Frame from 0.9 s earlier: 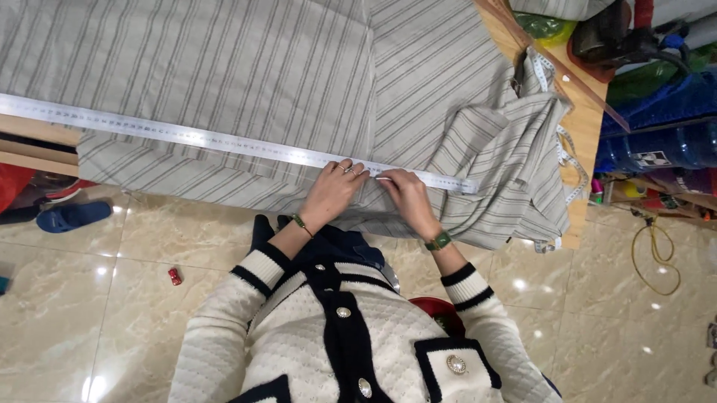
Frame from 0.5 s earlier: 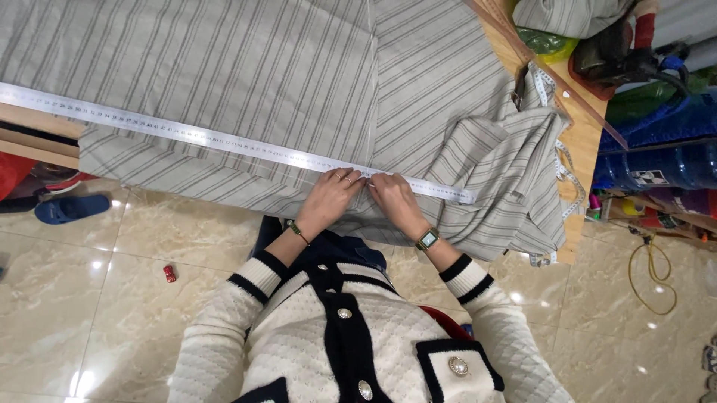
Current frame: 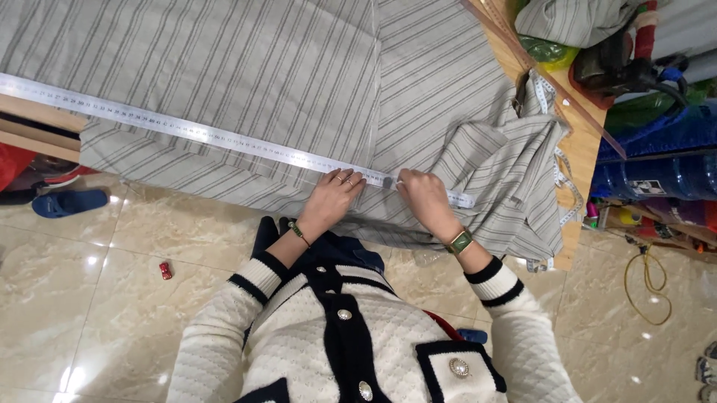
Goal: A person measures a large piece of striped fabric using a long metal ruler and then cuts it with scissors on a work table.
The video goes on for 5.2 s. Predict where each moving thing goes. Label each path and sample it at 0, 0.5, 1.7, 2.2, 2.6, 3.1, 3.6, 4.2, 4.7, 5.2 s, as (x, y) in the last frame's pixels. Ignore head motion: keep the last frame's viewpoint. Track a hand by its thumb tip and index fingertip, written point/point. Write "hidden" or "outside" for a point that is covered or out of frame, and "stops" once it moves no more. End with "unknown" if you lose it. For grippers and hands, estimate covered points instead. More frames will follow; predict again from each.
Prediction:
long metal ruler: (207, 135) (182, 133) (203, 94) (529, 2) (539, 8) (477, 26) (451, 26) stops
large tailor's scissors: hidden outside outside outside outside outside outside outside (256, 68) outside
small white tailor's chalk: (399, 182) (358, 175) (387, 161) (561, 126) hidden hidden hidden hidden (508, 116) (508, 116)
left hand: (354, 191)/(363, 183) (342, 192)/(337, 172) (270, 180)/(256, 153) (347, 181)/(353, 154) (368, 174)/(368, 147) (338, 157)/(323, 129) (337, 163)/(321, 137) (339, 159)/(324, 136) (182, 202)/(165, 181) outside
right hand: (403, 185)/(403, 183) (354, 181)/(355, 177) (379, 164)/(378, 162) (553, 123)/(551, 126) (562, 74)/(560, 80) (519, 67)/(527, 58) outside (471, 19)/(472, 16) (267, 98)/(270, 62) (47, 171)/(57, 171)

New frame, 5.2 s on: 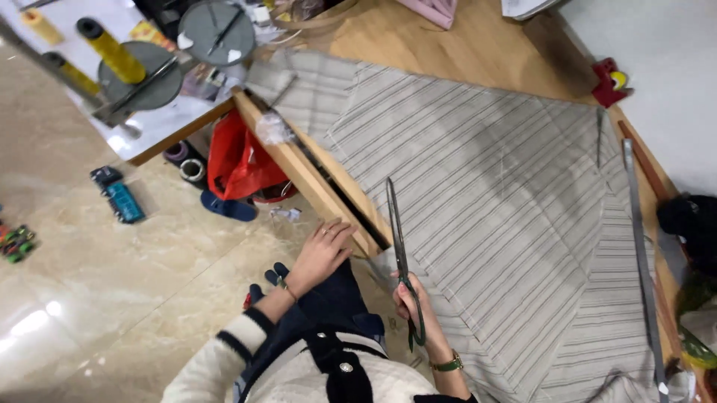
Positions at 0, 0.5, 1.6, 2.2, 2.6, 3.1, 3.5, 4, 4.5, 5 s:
large tailor's scissors: (402, 266) (420, 189) (347, 154) (383, 195) (378, 184) (364, 186) (379, 211) (408, 210) (419, 220) (423, 205)
left hand: (352, 249)/(355, 228) (372, 144)/(361, 120) (335, 81)/(334, 53) (378, 108)/(382, 98) (365, 105)/(369, 92) (399, 113)/(409, 98) (429, 140)/(447, 114) (361, 229)/(400, 203) (407, 201)/(431, 186) (388, 177)/(412, 153)
right hand: (399, 282)/(390, 277) (413, 206)/(403, 204) (326, 191)/(354, 177) (359, 219)/(385, 221) (352, 213)/(380, 204) (337, 219)/(362, 209) (347, 244)/(366, 239) (383, 234)/(400, 234) (393, 239)/(405, 237) (401, 231)/(395, 230)

